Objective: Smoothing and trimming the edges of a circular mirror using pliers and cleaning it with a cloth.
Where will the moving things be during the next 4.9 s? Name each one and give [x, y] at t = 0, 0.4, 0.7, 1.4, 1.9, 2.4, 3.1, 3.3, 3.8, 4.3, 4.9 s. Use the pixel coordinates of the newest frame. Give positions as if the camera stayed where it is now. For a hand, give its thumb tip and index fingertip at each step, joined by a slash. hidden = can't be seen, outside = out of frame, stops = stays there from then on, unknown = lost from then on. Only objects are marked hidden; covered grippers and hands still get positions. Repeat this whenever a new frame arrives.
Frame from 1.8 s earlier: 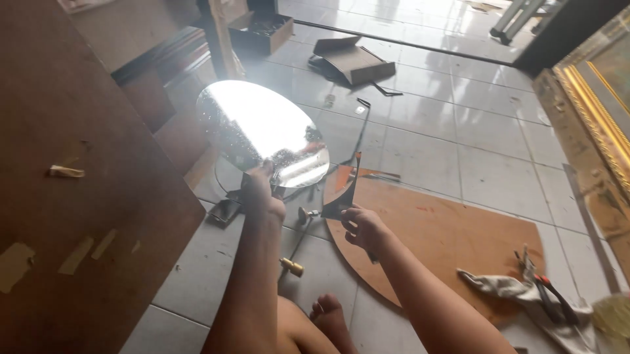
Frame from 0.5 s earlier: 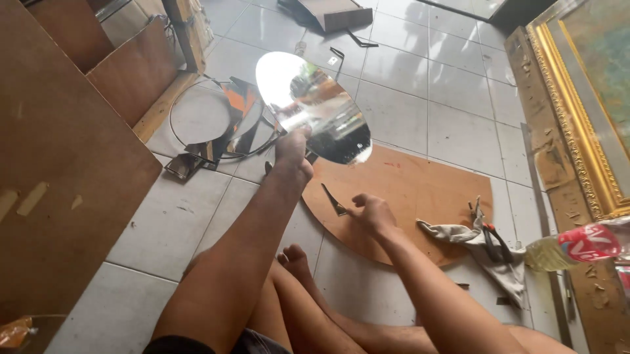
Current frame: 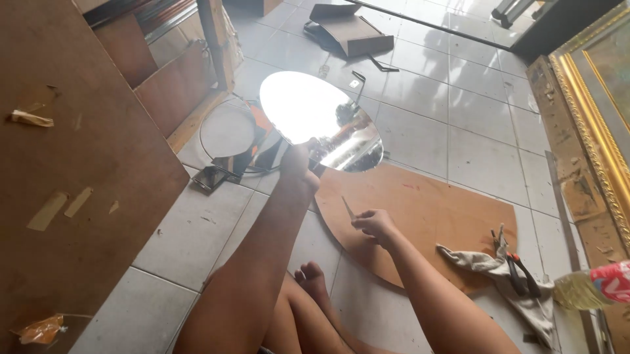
round mirror: [321, 121] [249, 57] [254, 66] [286, 91] [290, 96] [250, 82] [259, 86] [281, 87] [389, 151] [406, 188] [415, 192]
small pointed mirror shard: [350, 211] [302, 149] hidden hidden hidden hidden hidden hidden hidden hidden hidden
triangular mirror offcut: [342, 143] [342, 143] [342, 143] [333, 153] [338, 150] [318, 113] [297, 119] [291, 120] [276, 124] stops
left hand: [316, 132]/[311, 141] [249, 95]/[242, 94] [252, 102]/[248, 102] [274, 111]/[269, 111] [279, 113]/[275, 119] [250, 105]/[250, 106] [256, 106]/[258, 106] [281, 110]/[281, 110] [370, 172]/[364, 169] [390, 213]/[378, 205] [400, 216]/[392, 210]
right hand: [354, 226]/[357, 217] [297, 150]/[299, 149] [274, 145]/[280, 145] [358, 151]/[358, 149] [356, 146]/[356, 144] [332, 122]/[328, 125] [285, 138]/[288, 134] [334, 131]/[331, 140] [446, 254]/[447, 234] [538, 264]/[546, 262] [443, 233]/[454, 243]

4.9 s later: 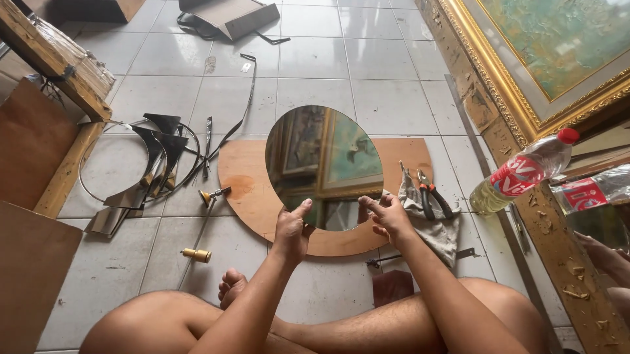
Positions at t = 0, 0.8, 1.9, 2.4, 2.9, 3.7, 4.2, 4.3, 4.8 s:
round mirror: [324, 167] [301, 170] [305, 189] [312, 193] [319, 194] [324, 197] stops
grey-white cloth: [433, 224] [433, 224] [404, 206] [433, 192] [421, 194] [341, 182] [398, 197] [371, 191] [316, 182]
left hand: [310, 199]/[304, 194] [268, 218]/[283, 214] [301, 199]/[296, 211] [300, 218]/[295, 233] [321, 231]/[335, 251] [296, 249]/[297, 230] [297, 243]/[289, 237] [288, 250]/[277, 238] [277, 224]/[275, 227]
right hand: [363, 196]/[381, 199] [190, 165]/[198, 164] [406, 213]/[414, 201] [458, 183]/[457, 182] [446, 176]/[452, 174] [318, 208]/[322, 183] [402, 164]/[395, 153] [388, 160]/[379, 144] [283, 191]/[289, 171]

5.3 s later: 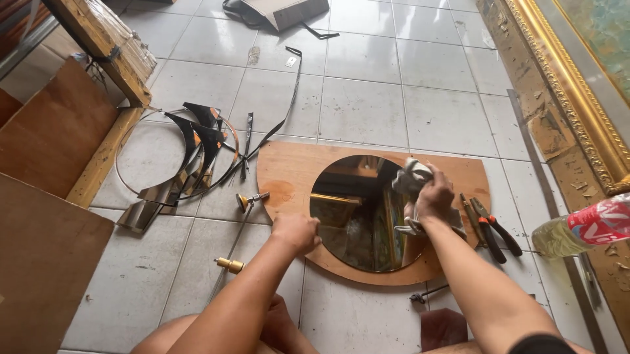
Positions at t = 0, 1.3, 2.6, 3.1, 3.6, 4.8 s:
grey-white cloth: [413, 187] [354, 196] [371, 222] [439, 199] [366, 226] [383, 186]
left hand: [318, 237]/[310, 229] [299, 207]/[299, 208] [310, 236]/[308, 229] [311, 233]/[305, 230] [319, 226]/[302, 227] [326, 216]/[313, 229]
right hand: [433, 178]/[426, 163] [319, 202]/[319, 181] [336, 228]/[339, 205] [417, 187]/[424, 170] [327, 236]/[327, 214] [349, 185]/[357, 167]

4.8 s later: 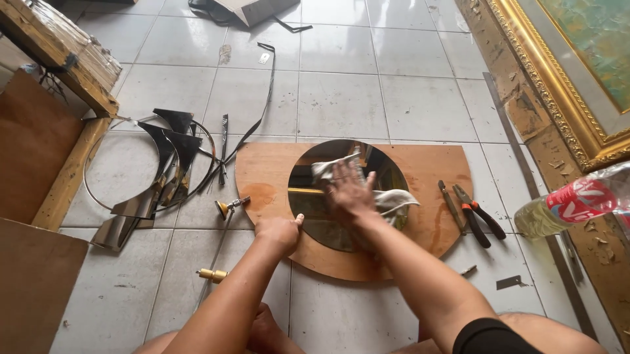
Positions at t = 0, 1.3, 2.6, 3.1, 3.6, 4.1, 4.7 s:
round mirror: [348, 195] [348, 195] [346, 194] [360, 221] [351, 226] [366, 212] [363, 209]
grey-white cloth: [359, 184] [400, 188] [456, 237] [456, 237] [447, 213] [443, 213] [449, 215]
pliers with black and orange handles: [474, 211] [474, 211] hidden hidden hidden hidden [505, 212]
left hand: [304, 218]/[293, 232] [306, 217]/[292, 232] [311, 207]/[287, 209] [344, 237]/[343, 260] [337, 243]/[333, 250] [362, 241]/[346, 251] [363, 244]/[353, 251]
right hand: [326, 185]/[333, 166] [388, 191]/[393, 173] [389, 156]/[390, 165] [407, 188]/[412, 190] [474, 220]/[470, 215] [453, 203]/[451, 214] [493, 211]/[500, 226]

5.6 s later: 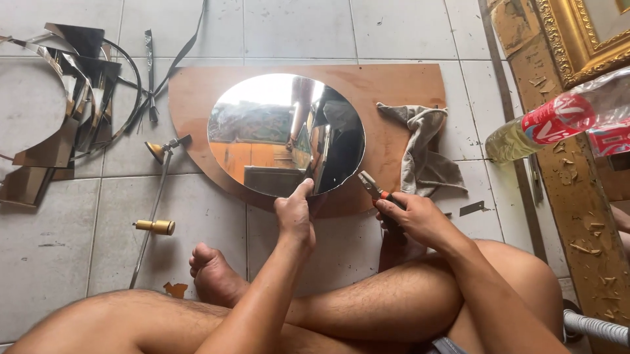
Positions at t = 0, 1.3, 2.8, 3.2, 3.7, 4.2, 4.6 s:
pliers with black and orange handles: [385, 200] [384, 190] [386, 188] stops
right hand: [376, 202]/[387, 222] [375, 200]/[389, 214] [381, 200]/[397, 211] stops

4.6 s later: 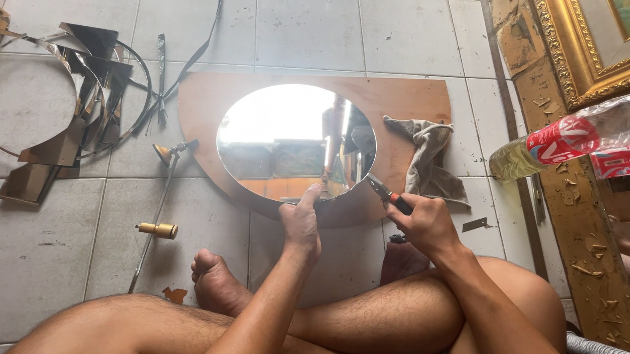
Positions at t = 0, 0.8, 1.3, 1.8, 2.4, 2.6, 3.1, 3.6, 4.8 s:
right hand: [382, 203]/[400, 224] [391, 215]/[401, 229] [379, 217]/[395, 228] [385, 220]/[394, 232] [377, 216]/[392, 230] [378, 216]/[392, 231] [376, 217]/[390, 231] [374, 216]/[390, 232] [379, 211]/[398, 232]

